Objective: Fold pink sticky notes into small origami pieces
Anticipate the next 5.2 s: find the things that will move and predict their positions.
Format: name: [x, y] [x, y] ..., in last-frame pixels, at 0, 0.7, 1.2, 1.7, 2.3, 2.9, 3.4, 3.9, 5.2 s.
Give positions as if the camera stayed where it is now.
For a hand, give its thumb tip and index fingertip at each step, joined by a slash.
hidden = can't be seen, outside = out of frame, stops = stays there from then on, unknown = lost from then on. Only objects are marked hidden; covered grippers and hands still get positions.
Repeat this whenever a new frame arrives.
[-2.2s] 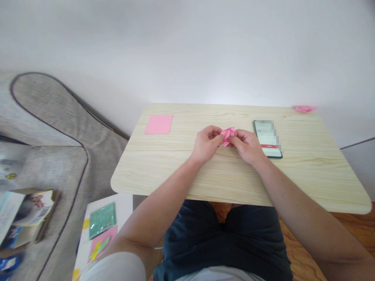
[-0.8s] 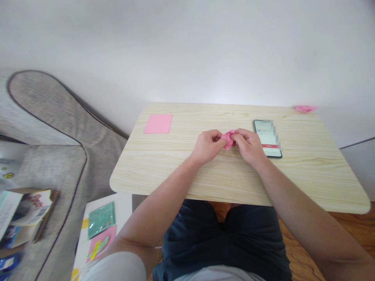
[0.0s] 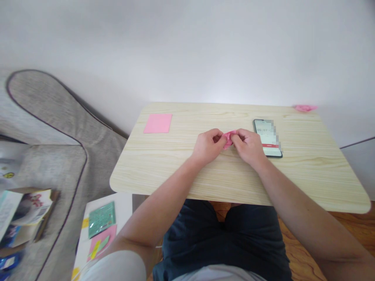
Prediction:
folded pink paper origami piece: [230, 138] [232, 133] [233, 132] [231, 130] [227, 135] [232, 132] [231, 130] [231, 129] [229, 135]
left hand: [228, 136]/[226, 142] [229, 138]/[225, 129] [227, 139]/[230, 128] [231, 134]/[228, 136] [226, 134]/[225, 135] [230, 136]/[227, 131] [229, 137]/[227, 128] [228, 136]/[229, 130] [226, 134]/[225, 127]
right hand: [233, 135]/[231, 143] [237, 132]/[234, 140] [238, 131]/[235, 141] [237, 130]/[235, 130] [230, 134]/[229, 137] [237, 127]/[236, 131] [235, 128]/[235, 132] [233, 129]/[235, 135] [229, 134]/[231, 129]

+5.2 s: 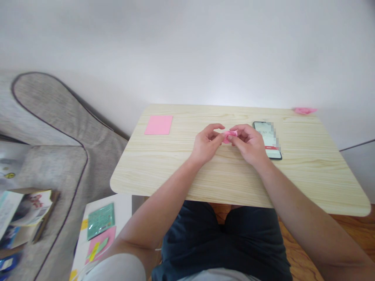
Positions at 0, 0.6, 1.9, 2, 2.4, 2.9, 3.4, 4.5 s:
left hand: [226, 136]/[225, 129] [229, 141]/[225, 137] [228, 136]/[222, 138] [228, 136]/[221, 138] [228, 134]/[222, 139] [232, 137]/[225, 141] [230, 137]/[226, 138] [225, 132]/[223, 142]
right hand: [229, 136]/[231, 131] [232, 134]/[235, 131] [231, 141]/[232, 138] [231, 141]/[232, 139] [231, 139]/[233, 126] [233, 136]/[233, 123] [232, 135]/[231, 133] [232, 140]/[232, 136]

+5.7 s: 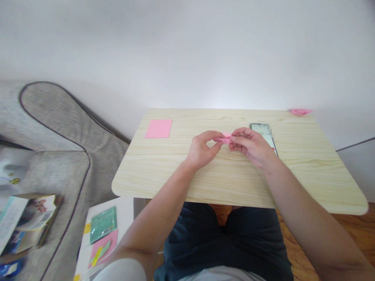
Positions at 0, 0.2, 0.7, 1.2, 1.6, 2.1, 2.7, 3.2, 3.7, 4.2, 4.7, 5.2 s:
folded pink paper origami piece: [225, 140] [229, 143] [230, 156] [228, 157] [229, 155] [228, 154] stops
left hand: [223, 141]/[226, 137] [226, 147]/[227, 144] [228, 158]/[226, 157] [226, 159]/[226, 159] [227, 159]/[232, 157] [224, 157]/[228, 156] [223, 158]/[226, 157] [222, 158]/[225, 158] [223, 156]/[225, 155] [223, 154]/[221, 152] [224, 155]/[222, 152] [224, 156]/[224, 153]
right hand: [232, 138]/[234, 135] [231, 147]/[233, 140] [234, 161]/[232, 156] [233, 159]/[229, 157] [233, 158]/[230, 158] [233, 159]/[229, 158] [233, 160]/[228, 160] [232, 158]/[230, 159] [232, 156]/[230, 157] [231, 157]/[229, 157] stops

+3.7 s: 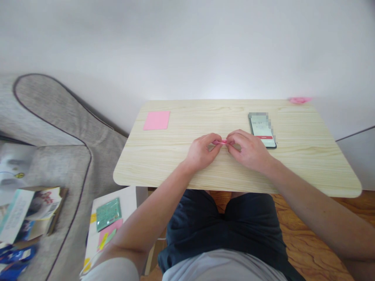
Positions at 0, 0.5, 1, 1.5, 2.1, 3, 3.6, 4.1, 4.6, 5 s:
left hand: [220, 145]/[222, 144] [220, 143]/[218, 141] [221, 143]/[219, 141] [221, 144]/[221, 142] [221, 146]/[220, 142] [221, 145]/[219, 141] [220, 142]/[217, 139] [221, 144]/[218, 136] [223, 145]/[220, 144] [223, 145]/[219, 145]

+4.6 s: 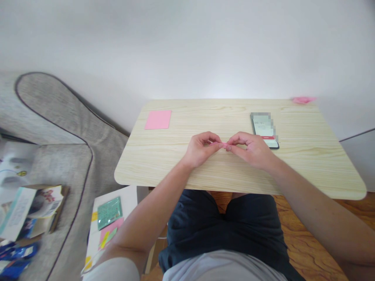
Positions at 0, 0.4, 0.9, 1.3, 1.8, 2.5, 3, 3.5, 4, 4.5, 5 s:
left hand: [225, 145]/[222, 144] [225, 145]/[221, 145] [224, 145]/[220, 145] [225, 146]/[218, 143] [221, 141]/[216, 138] [218, 140]/[219, 137] [220, 146]/[224, 139] [222, 148]/[223, 147] stops
right hand: [227, 148]/[228, 147] [226, 147]/[228, 146] [226, 148]/[229, 144] [225, 148]/[228, 143] [228, 150]/[225, 139] [229, 138]/[226, 141] [233, 141]/[232, 143] [233, 145]/[229, 144] [231, 146]/[230, 148] [227, 147]/[227, 149] [230, 147]/[230, 149]

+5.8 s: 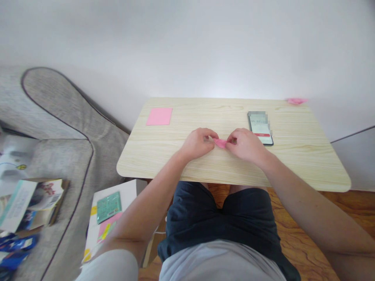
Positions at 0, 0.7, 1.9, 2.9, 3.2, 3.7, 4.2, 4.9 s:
right hand: [226, 143]/[229, 145] [223, 143]/[219, 144] [220, 143]/[219, 143] [233, 143]/[230, 145] [233, 143]/[231, 145] [228, 143]/[227, 144] [222, 143]/[223, 145] [222, 144]/[223, 145]

